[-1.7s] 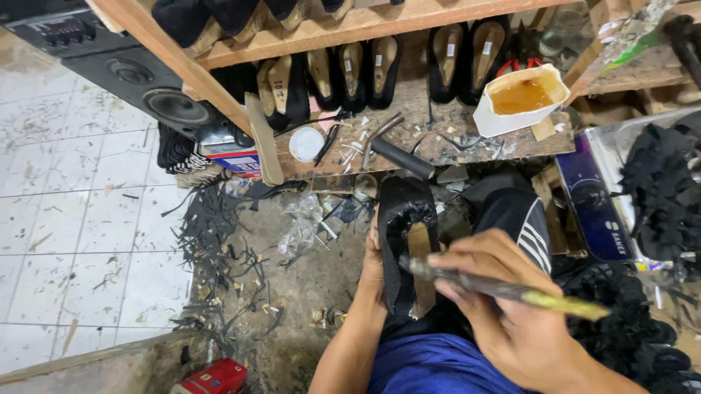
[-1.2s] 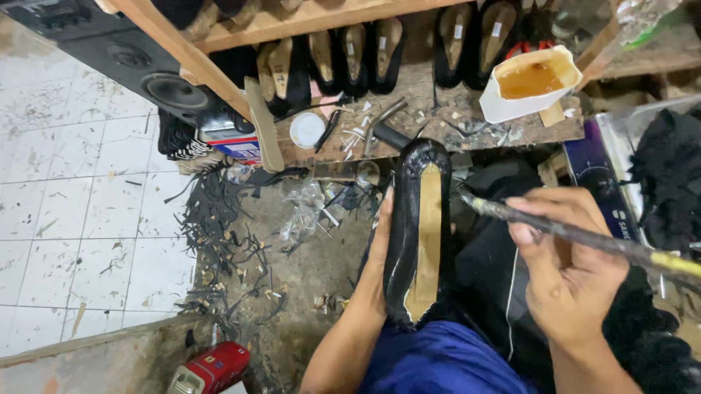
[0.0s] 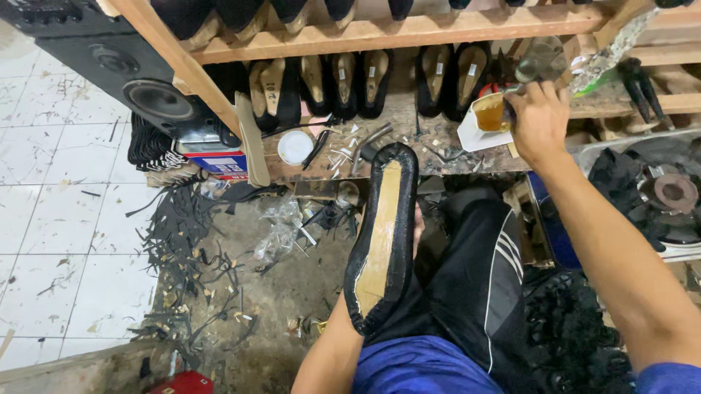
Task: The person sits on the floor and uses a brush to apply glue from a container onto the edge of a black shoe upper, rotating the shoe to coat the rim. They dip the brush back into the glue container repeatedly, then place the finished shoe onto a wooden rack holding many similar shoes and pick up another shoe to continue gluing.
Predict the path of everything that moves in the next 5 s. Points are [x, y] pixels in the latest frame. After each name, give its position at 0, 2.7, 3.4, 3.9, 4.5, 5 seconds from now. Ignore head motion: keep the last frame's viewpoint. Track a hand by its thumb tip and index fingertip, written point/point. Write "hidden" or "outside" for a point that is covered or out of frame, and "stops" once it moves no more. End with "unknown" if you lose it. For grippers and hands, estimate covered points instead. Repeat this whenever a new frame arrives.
black shoe on wooden last: [382, 239] outside outside stops
black shoe on wooden last: [433, 79] [433, 79] [428, 84] [408, 88] [407, 274] [422, 237]
glue brush with yellow-tipped handle: [515, 101] [498, 125] stops
right hand: [511, 109]/[505, 96] outside [475, 288]/[504, 264] [479, 282]/[505, 255] [451, 278]/[480, 257] [409, 297]/[492, 237]

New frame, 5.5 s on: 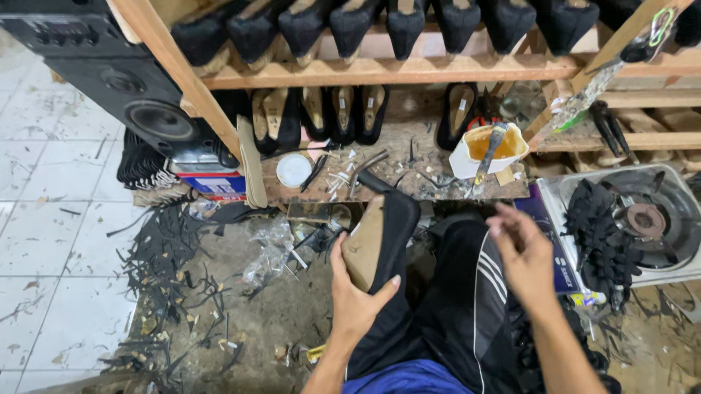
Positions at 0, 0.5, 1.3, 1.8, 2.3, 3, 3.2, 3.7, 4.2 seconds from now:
black shoe on wooden last: [379, 243] [377, 255] [384, 258] [381, 257] [381, 257] [391, 258] [411, 253] [423, 254] [420, 254]
glue brush with yellow-tipped handle: [489, 155] [487, 156] [563, 121] [536, 132] [504, 137] [533, 142] [582, 179] [522, 267] [537, 256]
left hand: [395, 277]/[344, 232] [390, 293]/[356, 247] [392, 294]/[361, 247] [388, 294]/[356, 248] [389, 293]/[357, 247] [357, 250]/[396, 232] [375, 251]/[394, 216] [398, 273]/[393, 218] [400, 278]/[392, 219]
right hand: [493, 228]/[498, 206] [508, 153]/[491, 138] [536, 121]/[544, 110] [510, 141]/[515, 135] [492, 153]/[503, 151] [515, 154]/[521, 153] [528, 196]/[534, 187] [467, 242]/[480, 228] [472, 238]/[481, 224]

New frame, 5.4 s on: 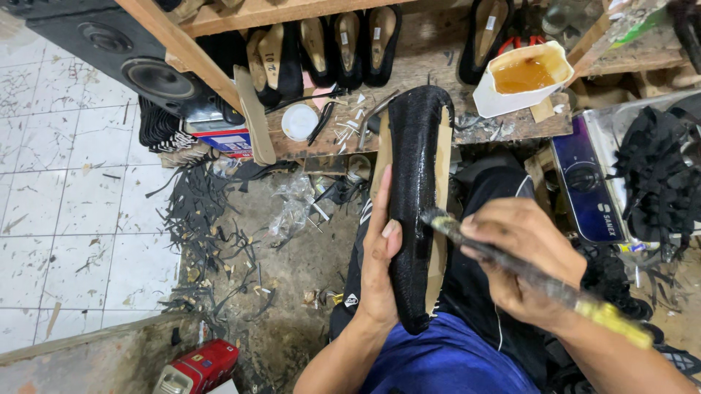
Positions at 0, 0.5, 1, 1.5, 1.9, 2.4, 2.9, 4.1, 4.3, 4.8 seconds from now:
black shoe on wooden last: [417, 208] [414, 207] [399, 217] [395, 222] [424, 204] [432, 200] [433, 199] stops
glue brush with yellow-tipped handle: [531, 275] [521, 304] [610, 36] [580, 43] [618, 85] [561, 224] [565, 210] [528, 309] [537, 286] [508, 325]
left hand: [392, 228]/[390, 166] [388, 224]/[388, 165] [369, 230]/[378, 176] [358, 221]/[377, 181] [388, 203]/[406, 160] [400, 211]/[409, 156] [405, 212]/[409, 155] [400, 192]/[415, 149] [401, 193]/[415, 151] [401, 190]/[422, 149]
right hand: [465, 242]/[474, 228] [462, 271]/[459, 246] [556, 61]/[568, 55] [552, 68]/[567, 66] [556, 117]/[556, 106] [484, 213]/[490, 193] [483, 212]/[488, 195] [474, 264]/[466, 245] [475, 252]/[470, 234] [474, 299]/[463, 275]

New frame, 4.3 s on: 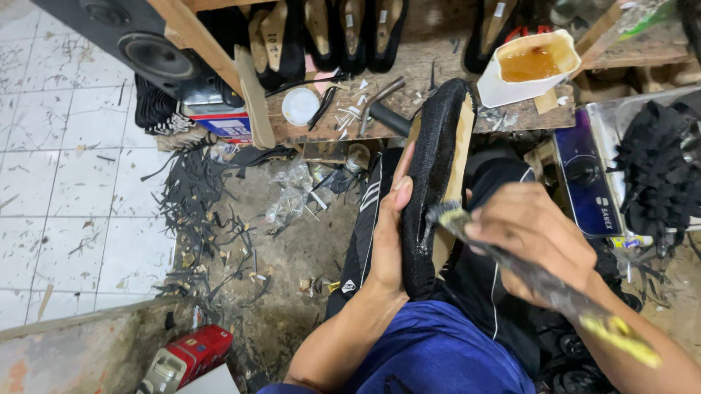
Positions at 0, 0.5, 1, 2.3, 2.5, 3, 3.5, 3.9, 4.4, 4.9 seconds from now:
black shoe on wooden last: [438, 184] [439, 187] [436, 189] [462, 220] [453, 198] [371, 201] [363, 218] [434, 189] [445, 188] [443, 195]
glue brush with yellow-tipped handle: [539, 281] [507, 319] [497, 333] [541, 100] [537, 107] [618, 47] [579, 36] [626, 135] [580, 222] [578, 239]
left hand: [402, 183]/[418, 141] [402, 180]/[425, 139] [403, 179]/[422, 139] [422, 263]/[464, 190] [459, 261]/[406, 162] [383, 232]/[330, 185] [390, 244]/[328, 210] [463, 221]/[408, 191] [458, 219]/[422, 205] [459, 224]/[420, 203]
right hand: [477, 245]/[473, 227] [473, 292]/[463, 269] [462, 299]/[460, 282] [563, 118]/[537, 122] [555, 127]/[538, 126] [563, 62]/[570, 59] [552, 64]/[564, 61] [540, 152]/[543, 143] [500, 209]/[515, 188] [499, 235]/[505, 214]

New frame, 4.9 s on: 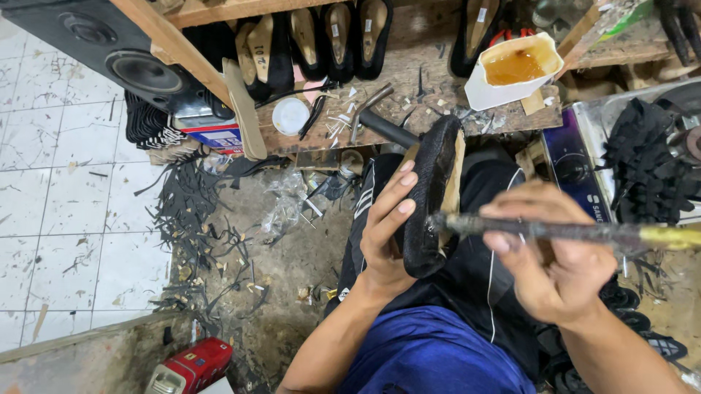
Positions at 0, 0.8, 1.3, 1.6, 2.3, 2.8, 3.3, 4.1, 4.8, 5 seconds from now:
black shoe on wooden last: [434, 195] [436, 193] [438, 195] [438, 195] [441, 204] [443, 206] [445, 217] [450, 227] stops
glue brush with yellow-tipped handle: [564, 231] [559, 285] [566, 284] [564, 286] [563, 287] [556, 308] [557, 296] [559, 289] [557, 286] [544, 289]
left hand: [451, 223]/[411, 203] [457, 226]/[412, 191] [462, 229]/[417, 188] [465, 230]/[418, 185] [467, 242]/[421, 183] [465, 248]/[425, 183] [472, 254]/[430, 183] [475, 269]/[441, 185] [470, 274]/[445, 192] [467, 274]/[444, 190]
right hand: [489, 231]/[493, 211] [474, 240]/[484, 227] [486, 230]/[484, 224] [481, 242]/[485, 232] [485, 251]/[484, 236] [472, 249]/[475, 238] [473, 246]/[481, 229] [480, 238]/[480, 225] [477, 233]/[481, 221] [477, 251]/[479, 230]

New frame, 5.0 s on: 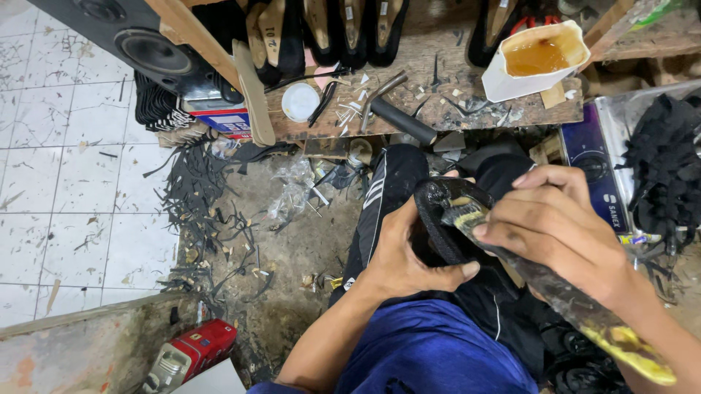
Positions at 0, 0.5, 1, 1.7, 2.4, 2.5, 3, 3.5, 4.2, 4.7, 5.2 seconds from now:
black shoe on wooden last: [460, 228] [465, 228] [464, 228] [462, 230] [461, 232] [463, 235] [462, 235] [459, 235] [462, 235] [458, 234] [462, 242]
glue brush with yellow-tipped handle: [556, 291] [576, 263] [577, 258] [561, 293] [546, 300] [551, 296] [542, 300] [536, 303] [534, 298] [527, 306] [553, 299]
left hand: [475, 271]/[455, 184] [476, 271]/[452, 184] [477, 269]/[450, 182] [477, 270]/[452, 184] [477, 276]/[455, 188] [477, 278]/[455, 189] [476, 279]/[455, 190] [472, 278]/[454, 188] [473, 277]/[457, 191] [469, 275]/[455, 189] [464, 274]/[457, 199]
right hand: [488, 249]/[491, 227] [506, 232]/[519, 207] [495, 231]/[505, 213] [500, 234]/[496, 212] [492, 251]/[493, 223] [497, 246]/[496, 220] [490, 257]/[490, 225] [491, 259]/[488, 231] [492, 258]/[489, 230] [489, 265]/[482, 240] [504, 266]/[488, 240]

